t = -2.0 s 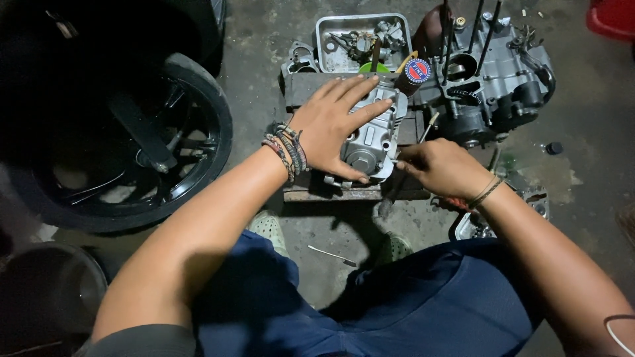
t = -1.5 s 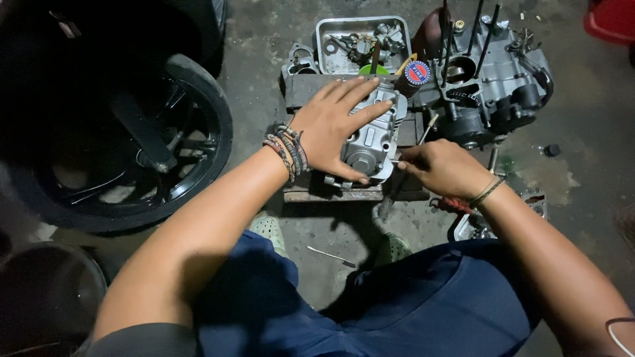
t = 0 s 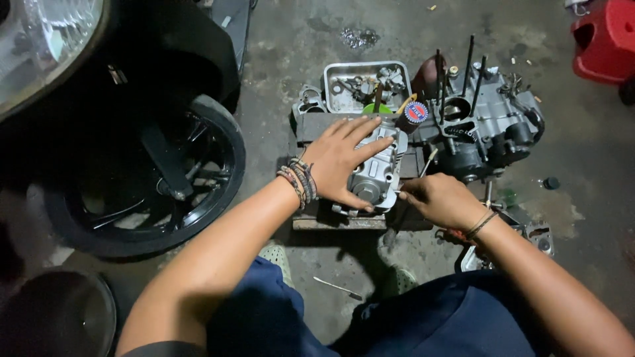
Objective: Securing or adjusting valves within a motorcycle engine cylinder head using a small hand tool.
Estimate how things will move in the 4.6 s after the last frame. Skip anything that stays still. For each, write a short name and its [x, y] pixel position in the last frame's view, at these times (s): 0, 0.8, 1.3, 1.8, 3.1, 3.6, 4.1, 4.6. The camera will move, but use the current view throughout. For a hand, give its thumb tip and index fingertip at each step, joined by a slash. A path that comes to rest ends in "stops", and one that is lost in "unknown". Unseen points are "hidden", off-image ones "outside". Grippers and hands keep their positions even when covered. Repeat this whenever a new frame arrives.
metal T-handle tool: [401, 192] [403, 196] [402, 202] [401, 200] [402, 200] [405, 179] [402, 180] [406, 164]
right hand: [406, 199]/[403, 193] [405, 202]/[405, 198] [404, 206]/[402, 202] [404, 205]/[402, 201] [404, 203]/[400, 199] [411, 186]/[412, 181] [410, 187]/[406, 181] [414, 175]/[411, 165]

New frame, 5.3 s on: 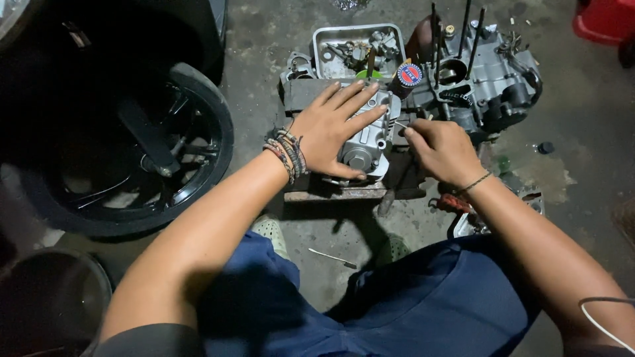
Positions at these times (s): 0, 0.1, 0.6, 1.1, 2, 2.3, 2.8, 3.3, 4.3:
metal T-handle tool: [403, 126] [401, 130] [396, 163] [395, 156] [394, 167] [395, 161] [398, 165] [397, 161] [398, 155]
left hand: [363, 176]/[386, 105] [362, 175]/[386, 104] [369, 175]/[389, 102] [361, 176]/[385, 104] [372, 176]/[394, 116] [363, 176]/[387, 108] [367, 174]/[394, 115] [367, 177]/[389, 108] [364, 174]/[387, 108]
right hand: [412, 129]/[415, 146] [406, 129]/[415, 153] [397, 167]/[400, 165] [395, 162]/[395, 164] [395, 171]/[398, 176] [394, 165]/[393, 175] [399, 169]/[401, 179] [393, 162]/[392, 181] [395, 158]/[396, 173]

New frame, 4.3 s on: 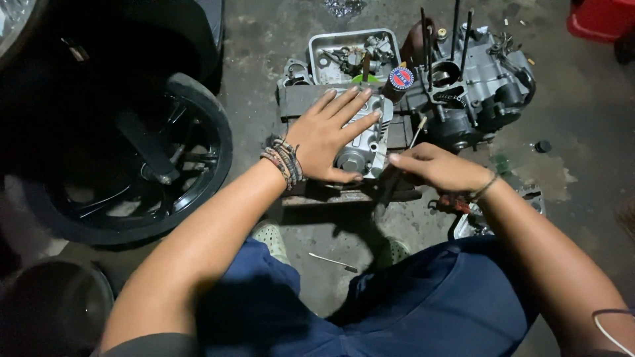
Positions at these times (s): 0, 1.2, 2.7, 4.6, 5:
silver cylinder head: [358, 137] [362, 138] [363, 123] hidden [349, 148]
metal T-handle tool: [394, 156] hidden hidden [389, 119] [379, 119]
left hand: [361, 176]/[381, 110] [365, 177]/[385, 108] [359, 135]/[347, 76] unknown
right hand: [391, 159]/[393, 174] [386, 164]/[402, 176] [405, 144]/[422, 159] [371, 138]/[399, 120] [394, 122]/[389, 114]

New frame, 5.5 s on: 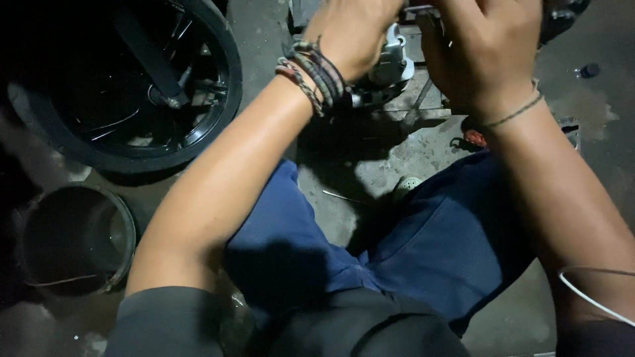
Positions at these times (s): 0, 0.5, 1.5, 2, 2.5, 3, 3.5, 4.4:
silver cylinder head: [377, 52] [354, 34] [366, 48] stops
metal T-handle tool: [421, 9] [498, 88] [471, 125] [449, 132] [455, 125] [454, 128] [447, 125] [457, 69]
left hand: [385, 14]/[393, 6] [384, 73]/[400, 50] [360, 95]/[351, 9] [360, 96]/[355, 11] [359, 95]/[357, 10] [355, 93]/[359, 12] stops
right hand: [424, 11]/[423, 5] [459, 56]/[437, 65] [434, 94]/[433, 82] [417, 104]/[411, 93] [419, 100]/[414, 91] [419, 101]/[412, 91] [415, 97]/[412, 83] [425, 64]/[412, 50]

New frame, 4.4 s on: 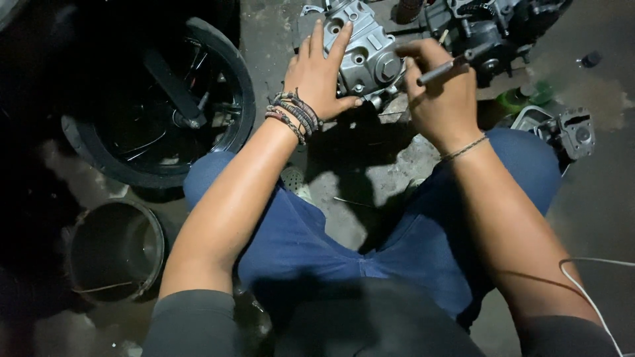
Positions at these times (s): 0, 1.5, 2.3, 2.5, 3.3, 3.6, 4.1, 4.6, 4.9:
metal T-handle tool: [443, 67] [455, 131] [448, 134] [448, 133] [444, 108] [438, 109] [440, 106] [440, 119] [443, 109]
right hand: [411, 66]/[396, 54] [415, 103]/[403, 100] [411, 101]/[398, 93] [412, 102]/[400, 90] [416, 95]/[398, 79] [415, 93]/[400, 82] [412, 102]/[400, 94] [416, 105]/[399, 94] [417, 95]/[399, 87]

